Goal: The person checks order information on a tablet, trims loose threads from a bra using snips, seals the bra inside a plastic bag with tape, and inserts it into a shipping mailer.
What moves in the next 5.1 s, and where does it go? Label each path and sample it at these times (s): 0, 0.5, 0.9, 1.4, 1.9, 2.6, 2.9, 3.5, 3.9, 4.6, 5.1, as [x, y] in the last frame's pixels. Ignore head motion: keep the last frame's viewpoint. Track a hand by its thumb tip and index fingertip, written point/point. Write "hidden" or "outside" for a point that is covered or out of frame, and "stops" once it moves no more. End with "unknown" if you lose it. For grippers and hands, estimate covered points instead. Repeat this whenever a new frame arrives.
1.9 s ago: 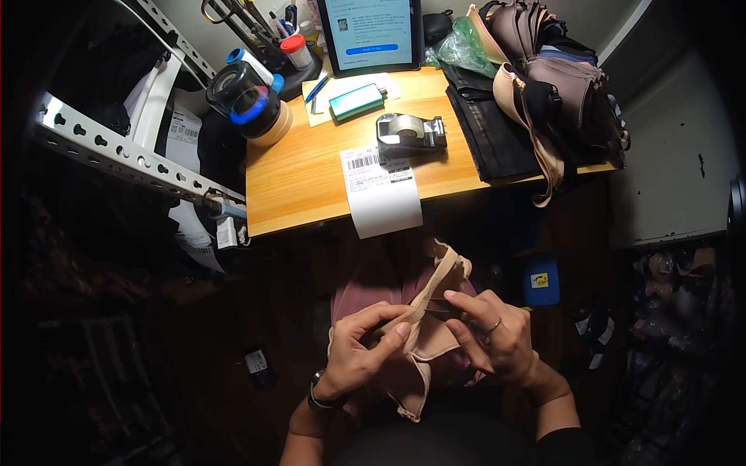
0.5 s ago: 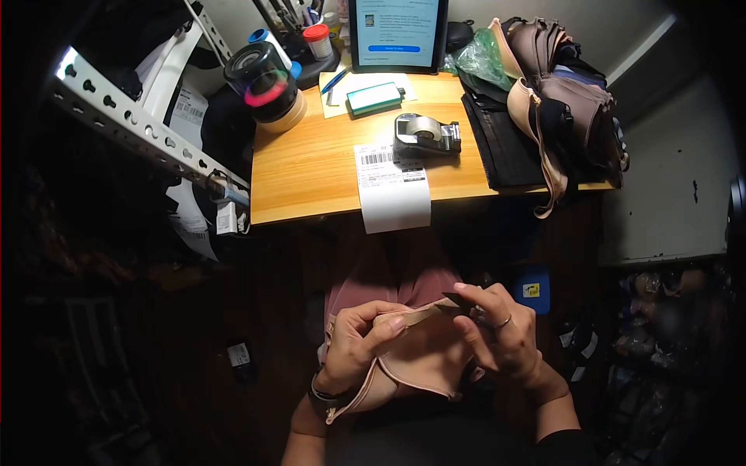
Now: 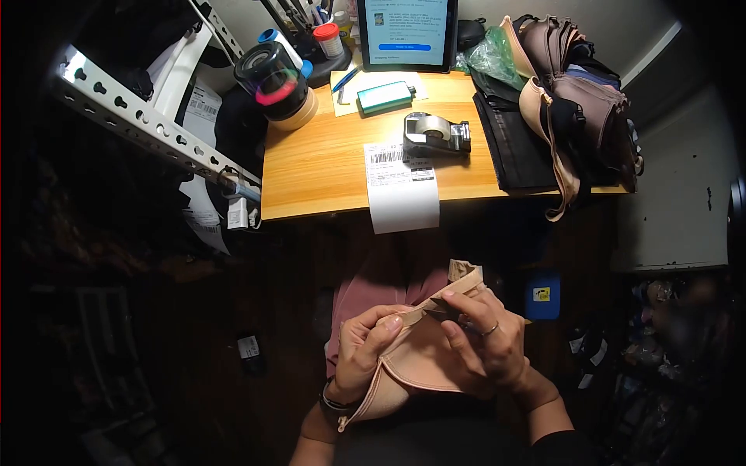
beige bra: [414, 355] [422, 350] [422, 355] [397, 351] [414, 349] [406, 362] [402, 361] [412, 360] [418, 359] [386, 366] [387, 376]
thread snips: [452, 309] [467, 307] [470, 314] [454, 306] [465, 314] [479, 326] [475, 313] [460, 305] [446, 345] [448, 306] [445, 316]
left hand: [392, 321]/[413, 311] [396, 324]/[415, 314] [403, 330]/[412, 316] [395, 323]/[406, 310] [409, 326]/[416, 310] [403, 323]/[418, 315] [397, 320]/[416, 315] [397, 319]/[414, 308] [411, 333]/[422, 318] [380, 321]/[400, 315] [388, 328]/[406, 329]
right hand: [446, 323]/[450, 291] [454, 324]/[459, 291] [438, 330]/[452, 288] [436, 323]/[447, 282] [442, 326]/[450, 300] [463, 328]/[449, 304] [471, 325]/[447, 294] [457, 320]/[464, 287] [450, 325]/[451, 307] [444, 317]/[446, 290] [447, 322]/[449, 305]

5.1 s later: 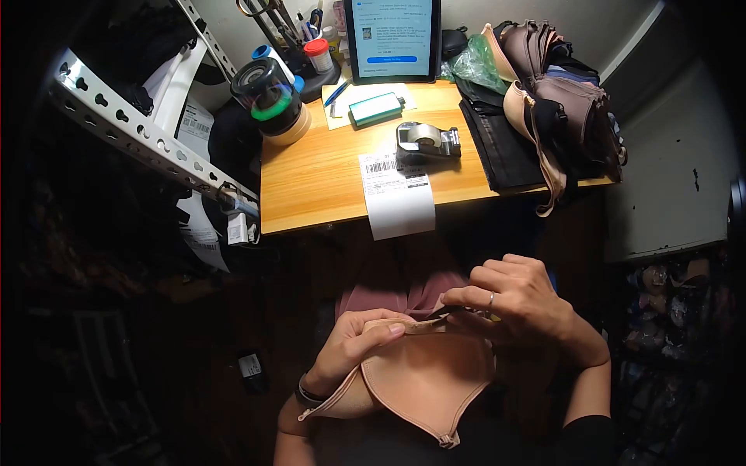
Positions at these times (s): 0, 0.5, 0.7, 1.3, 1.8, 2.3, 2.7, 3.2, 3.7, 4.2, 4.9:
beige bra: [402, 373] [402, 369] [407, 369] [423, 367] [406, 351] [420, 315] [425, 307] [415, 304] [398, 314] [377, 324] [385, 319]
thread snips: [452, 309] [453, 304] [461, 310] [464, 306] [513, 273] [511, 244] [539, 247] [524, 253] [529, 318] [460, 287] [400, 307]
left hand: [399, 326]/[416, 326] [395, 322]/[415, 318] [408, 323]/[430, 319] [427, 321]/[443, 322] [393, 349]/[392, 345] [352, 331]/[349, 328] [268, 328]/[264, 321] [244, 305]/[248, 290] [240, 310]/[240, 307] [311, 339]/[312, 316] [360, 338]/[361, 326]
right hand: [455, 315]/[455, 298] [460, 316]/[453, 286] [470, 320]/[463, 296] [477, 314]/[474, 296] [490, 285]/[487, 284] [490, 263]/[492, 271] [517, 255]/[518, 259] [508, 257]/[512, 261] [530, 327]/[518, 323] [446, 300]/[451, 282] [403, 318]/[398, 297]

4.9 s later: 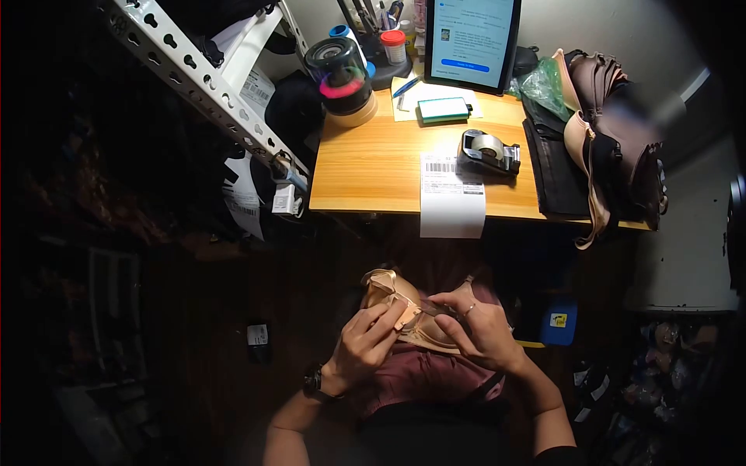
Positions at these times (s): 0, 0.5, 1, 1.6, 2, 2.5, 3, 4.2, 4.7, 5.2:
beige bra: [420, 317] [421, 316] [430, 315] [434, 315] [449, 321] [440, 300] [450, 303] [455, 299] stops
thread snips: [438, 308] [440, 310] [446, 312] [508, 297] [514, 291] [523, 282] [527, 302] [498, 335] [511, 319] [515, 314]
left hand: [390, 331]/[395, 319] [388, 327]/[390, 317] [399, 325]/[399, 318] [428, 297]/[425, 281] [451, 276]/[461, 284] [480, 306]/[470, 302] [473, 311]/[476, 297] [474, 320]/[472, 309] [466, 311]/[463, 303] [469, 314]/[468, 306]
right hand: [440, 319]/[438, 297] [440, 316]/[439, 305] [443, 319]/[444, 304] [497, 295]/[496, 301] [538, 372]/[524, 372] [504, 286]/[504, 279] [507, 311]/[522, 279] [486, 334]/[505, 312] [502, 328]/[513, 302] [497, 322]/[508, 301]

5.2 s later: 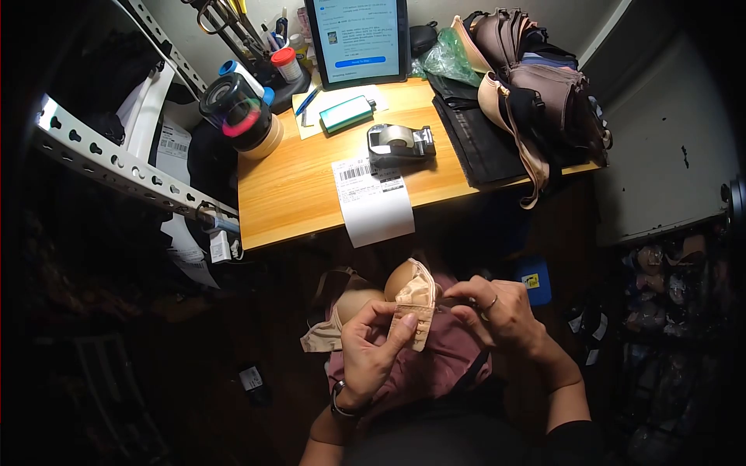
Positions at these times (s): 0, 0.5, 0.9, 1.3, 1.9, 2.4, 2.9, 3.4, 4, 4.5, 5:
beige bra: [390, 303] [381, 301] [380, 304] [393, 302] [395, 300] [393, 303] [383, 301] [385, 297] [378, 302] [408, 340] [406, 317]
thread snips: [460, 303] [451, 298] [427, 309] [435, 296] [447, 275] [442, 274] [438, 289] [434, 305] [561, 275] [609, 258] [566, 248]
left hand: [409, 316]/[408, 308] [410, 317]/[403, 305] [414, 324]/[407, 312] [414, 327]/[404, 308] [401, 306]/[406, 300] [404, 309]/[412, 298] [407, 306]/[406, 288] [390, 329]/[404, 312] [425, 339]/[403, 293] [294, 356]/[314, 343] [256, 315]/[269, 320]
right hand: [444, 316]/[448, 292] [436, 323]/[442, 290] [424, 318]/[427, 292] [435, 322]/[433, 307] [440, 291]/[440, 258] [436, 289]/[440, 263] [428, 331]/[423, 296] [431, 318]/[432, 294] [436, 313]/[429, 279] [594, 239]/[593, 243] [545, 243]/[552, 250]

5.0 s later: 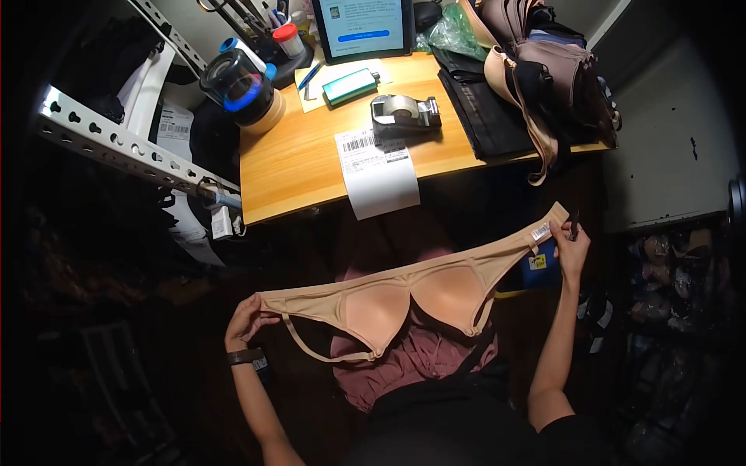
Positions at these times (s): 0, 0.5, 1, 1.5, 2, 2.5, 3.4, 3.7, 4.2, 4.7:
beige bra: [410, 294] [414, 295] [414, 298] [415, 297] [417, 298] [378, 280] [284, 290] [348, 306] [419, 297] [418, 296]
thread snips: [575, 226] [578, 230] [574, 229] [562, 232] [566, 233] [546, 237] [442, 100] stops
left hand: [258, 293]/[271, 297] [308, 288]/[300, 277] [397, 343]/[385, 339] [336, 311]/[338, 321] [361, 318]/[343, 302] [314, 305]/[304, 300] [209, 343]/[221, 293] [298, 333]/[297, 296] [376, 306]/[340, 277] [362, 299]/[330, 272]
right hand: [553, 222]/[560, 229] [563, 219]/[563, 224] [556, 218]/[557, 222] [544, 222]/[545, 226] [550, 221]/[551, 225] [534, 237]/[535, 226] [314, 335]/[281, 303] [362, 329]/[369, 305] [419, 6]/[413, 5] [443, 11]/[454, 8]

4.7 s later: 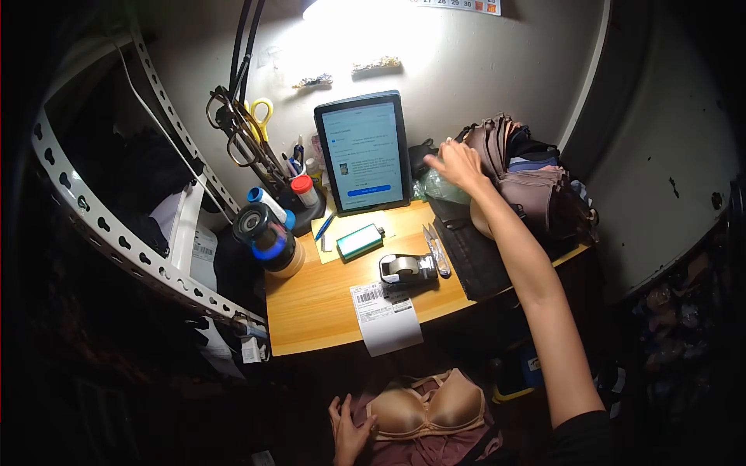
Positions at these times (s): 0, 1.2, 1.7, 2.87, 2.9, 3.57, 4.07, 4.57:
beige bra: [425, 410] [429, 430] [429, 430] [429, 430] [429, 430] [429, 430] [422, 434] [471, 410]
clear plastic bag: hidden [440, 412] [414, 395] [403, 392] [403, 391] [382, 406] [317, 398] [412, 400]
left hand: [377, 416]/[347, 395] [450, 406]/[437, 355] [412, 388]/[408, 386] [423, 404]/[429, 401] [424, 404]/[429, 401] [315, 391]/[324, 402] [310, 399]/[335, 409] [401, 378]/[413, 394]
right hand: [434, 160]/[443, 154] [456, 353]/[433, 348] [414, 418]/[433, 369] [424, 414]/[436, 388] [425, 413]/[438, 388] [445, 385]/[435, 381] [419, 446]/[411, 428] [460, 433]/[454, 422]

